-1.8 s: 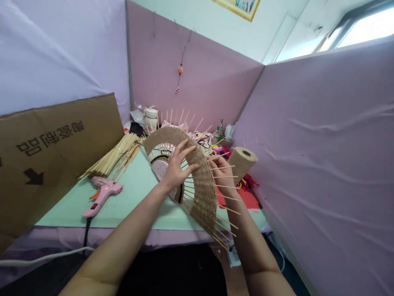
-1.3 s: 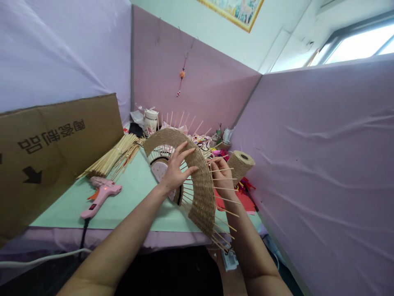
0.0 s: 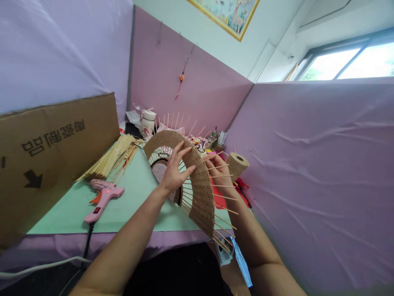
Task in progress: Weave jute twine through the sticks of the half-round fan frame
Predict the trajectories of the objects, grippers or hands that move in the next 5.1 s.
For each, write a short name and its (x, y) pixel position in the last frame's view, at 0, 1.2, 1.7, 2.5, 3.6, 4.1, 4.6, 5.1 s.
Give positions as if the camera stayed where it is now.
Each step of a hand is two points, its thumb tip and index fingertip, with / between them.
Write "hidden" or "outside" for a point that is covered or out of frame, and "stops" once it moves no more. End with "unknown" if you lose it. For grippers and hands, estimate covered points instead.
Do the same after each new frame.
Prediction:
jute twine strand: (206, 160) (211, 166) (211, 171) (209, 159) (207, 153) (213, 144) (200, 150) (201, 150)
left hand: (194, 166)/(191, 149) (211, 172)/(195, 153) (206, 173)/(195, 154) (204, 174)/(194, 155) (199, 167)/(192, 157) (200, 168)/(194, 158) (202, 167)/(195, 156) (205, 171)/(203, 157)
right hand: (205, 160)/(204, 162) (213, 167)/(213, 172) (222, 173)/(214, 172) (214, 158)/(213, 157) (211, 155)/(211, 155) (218, 141)/(218, 141) (197, 149)/(199, 152) (198, 150)/(200, 153)

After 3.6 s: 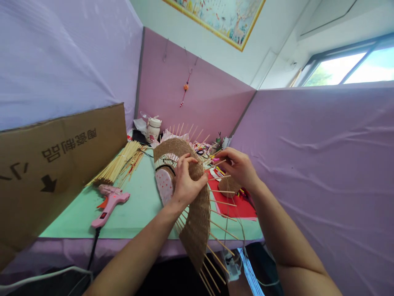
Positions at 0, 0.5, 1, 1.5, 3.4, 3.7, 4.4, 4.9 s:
half-round woven fan frame: (197, 174) (198, 175) (199, 173) (203, 178) (210, 178) (211, 182) stops
jute twine strand: (211, 159) (217, 150) (204, 156) (205, 156) hidden (200, 148) (203, 146) (205, 137)
left hand: (203, 173)/(197, 162) (205, 174)/(198, 164) (206, 173)/(199, 162) (210, 177)/(208, 163) (205, 166)/(202, 149) (205, 171)/(203, 152) (207, 178)/(206, 159) (208, 179)/(206, 161)
right hand: (215, 161)/(215, 161) (222, 147)/(222, 147) (201, 155)/(204, 158) (203, 156)/(204, 159) unknown

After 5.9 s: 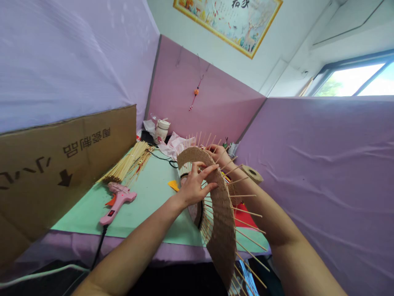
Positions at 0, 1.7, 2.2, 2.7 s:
left hand: (216, 184)/(216, 166) (213, 167)/(208, 153) (202, 164)/(199, 156) (197, 157)/(203, 149)

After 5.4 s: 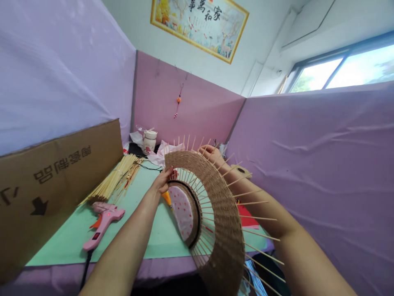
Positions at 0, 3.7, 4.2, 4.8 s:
jute twine strand: (199, 151) hidden (195, 150) (191, 149)

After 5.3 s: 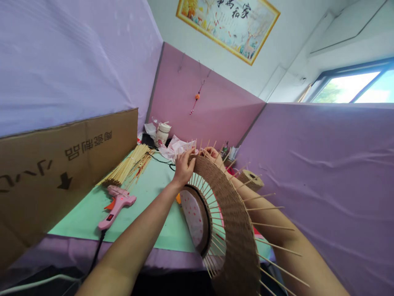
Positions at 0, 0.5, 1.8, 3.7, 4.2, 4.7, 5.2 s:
half-round woven fan frame: (223, 191) (226, 194) (224, 192) (226, 195) (225, 194) (229, 198) (229, 195)
left hand: (194, 159)/(197, 151) (200, 157)/(204, 153) (196, 160)/(201, 155) (195, 161)/(200, 159) (193, 160)/(197, 157) (192, 159)/(195, 157) (190, 158)/(192, 157)
right hand: (203, 150)/(204, 152) (202, 154)/(203, 157) (193, 153)/(198, 155) unknown

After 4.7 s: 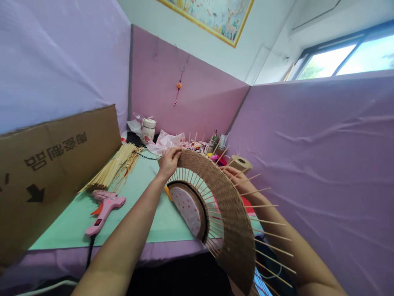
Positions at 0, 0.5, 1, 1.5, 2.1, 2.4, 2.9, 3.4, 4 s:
half-round woven fan frame: (219, 184) (219, 182) (217, 178) (210, 173) (210, 172) (210, 173) (214, 178) (216, 176) (205, 168)
left hand: (179, 152)/(182, 150) (176, 152)/(179, 150) (173, 152)/(176, 150) (172, 152)/(175, 150) (173, 152)/(175, 150) (173, 152)/(175, 150) (172, 152)/(174, 150) (172, 152)/(174, 150) (167, 151)/(169, 150)
right hand: (226, 169)/(220, 171) (290, 197)/(284, 194) (240, 185)/(237, 177) (230, 179)/(230, 174) (228, 181)/(231, 174) (229, 181)/(231, 174) (258, 197)/(256, 191) (242, 193)/(239, 186) (235, 182)/(235, 181)

